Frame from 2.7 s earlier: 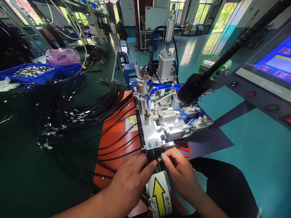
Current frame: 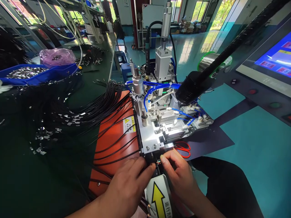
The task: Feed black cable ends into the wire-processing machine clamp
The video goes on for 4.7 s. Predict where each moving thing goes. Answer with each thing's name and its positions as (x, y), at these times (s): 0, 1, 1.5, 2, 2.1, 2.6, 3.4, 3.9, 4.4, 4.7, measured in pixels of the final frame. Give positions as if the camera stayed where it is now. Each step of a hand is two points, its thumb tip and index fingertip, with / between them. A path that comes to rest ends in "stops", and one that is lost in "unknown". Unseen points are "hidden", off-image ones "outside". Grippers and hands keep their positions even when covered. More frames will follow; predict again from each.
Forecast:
black cable with stripped end: (115, 161) (110, 164) (108, 165) (106, 166) (106, 167) (107, 167) (109, 166) (107, 166) (109, 165) (115, 168)
left hand: (152, 183)/(156, 167) (146, 174)/(156, 167) (146, 174)/(157, 169) (147, 173)/(157, 169) (147, 173)/(157, 169) (148, 173)/(157, 169) (146, 173)/(156, 168) (143, 176)/(153, 172) (141, 174)/(146, 175) (140, 200)/(146, 171)
right hand: (163, 157)/(162, 166) (166, 159)/(163, 164) (164, 161)/(164, 168) (164, 160)/(159, 162) (163, 160)/(157, 163) (164, 160)/(162, 164) (164, 156)/(163, 165) (161, 156)/(162, 167) (162, 155)/(163, 167) (155, 193)/(153, 191)

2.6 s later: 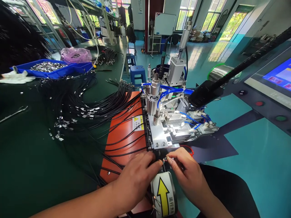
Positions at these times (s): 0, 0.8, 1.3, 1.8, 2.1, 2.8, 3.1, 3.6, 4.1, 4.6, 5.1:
left hand: (155, 169)/(163, 166) (153, 168)/(163, 165) (151, 170)/(160, 167) (147, 168)/(152, 170) (144, 193)/(151, 168) (149, 192)/(158, 187) (150, 197)/(168, 172) (152, 180)/(167, 170) (162, 177)/(163, 182) (164, 172)/(160, 180) (163, 172)/(160, 180)
right hand: (170, 158)/(167, 162) (170, 154)/(168, 163) (167, 155)/(167, 165) (168, 154)/(168, 166) (160, 187)/(158, 186) (160, 187)/(154, 189) (170, 175)/(165, 174) (171, 178)/(168, 167) (181, 182)/(183, 185) (176, 177)/(172, 166) (173, 176)/(169, 174)

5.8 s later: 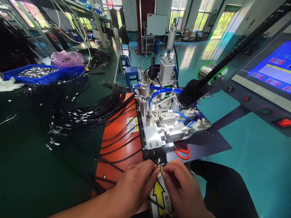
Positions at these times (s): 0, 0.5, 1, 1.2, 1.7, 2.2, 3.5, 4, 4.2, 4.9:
left hand: (158, 171)/(156, 178) (158, 172)/(156, 180) (159, 173)/(156, 180) (157, 171)/(157, 172) (148, 171)/(158, 166) (146, 169)/(158, 164) (145, 169)/(157, 166) (151, 172)/(159, 167) (150, 168)/(159, 167) (150, 170)/(159, 168)
right hand: (165, 173)/(164, 179) (165, 161)/(167, 171) (164, 160)/(166, 171) (164, 158)/(166, 169) (162, 154)/(162, 164) (162, 154)/(162, 163) (163, 161)/(164, 168) (166, 158)/(163, 162) (164, 159)/(159, 156) (165, 157)/(162, 161)

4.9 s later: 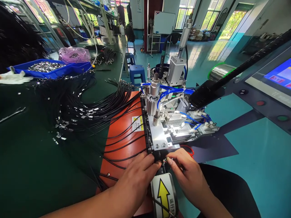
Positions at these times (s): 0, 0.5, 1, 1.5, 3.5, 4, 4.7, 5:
black cable with stripped end: (117, 166) (118, 165) (118, 166) (116, 165) (127, 158) stops
left hand: (154, 170)/(163, 169) (155, 171)/(162, 169) (151, 171)/(161, 167) (146, 171)/(154, 173) (160, 173)/(162, 178) (160, 172)/(160, 179) stops
right hand: (170, 159)/(167, 162) (169, 157)/(168, 164) (167, 156)/(167, 165) (167, 155)/(168, 168) (175, 181)/(176, 168) (174, 183)/(172, 168) (172, 173)/(169, 177) (174, 171)/(172, 176)

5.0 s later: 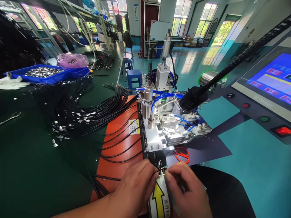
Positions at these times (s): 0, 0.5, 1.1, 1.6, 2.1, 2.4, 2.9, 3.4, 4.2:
left hand: (155, 174)/(154, 181) (155, 174)/(155, 182) (153, 174)/(160, 172) (146, 172)/(157, 168) (146, 174)/(157, 169) (145, 173)/(156, 172) (148, 171)/(155, 171) (149, 171)/(156, 172) (146, 172)/(155, 171)
right hand: (168, 172)/(166, 177) (166, 162)/(168, 174) (165, 160)/(166, 171) (162, 157)/(162, 167) (163, 158)/(162, 167) (162, 158)/(161, 166) (162, 167)/(161, 172) (164, 164)/(163, 167) (164, 161)/(157, 164)

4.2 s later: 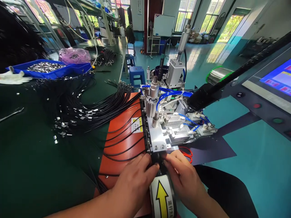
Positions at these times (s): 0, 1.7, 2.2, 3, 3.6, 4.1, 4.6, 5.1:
black cable with stripped end: (111, 175) (111, 173) (126, 158) stops
left hand: (150, 171)/(159, 170) (137, 185)/(150, 166) (155, 185)/(163, 183) (161, 172)/(162, 178) (161, 170)/(158, 181) stops

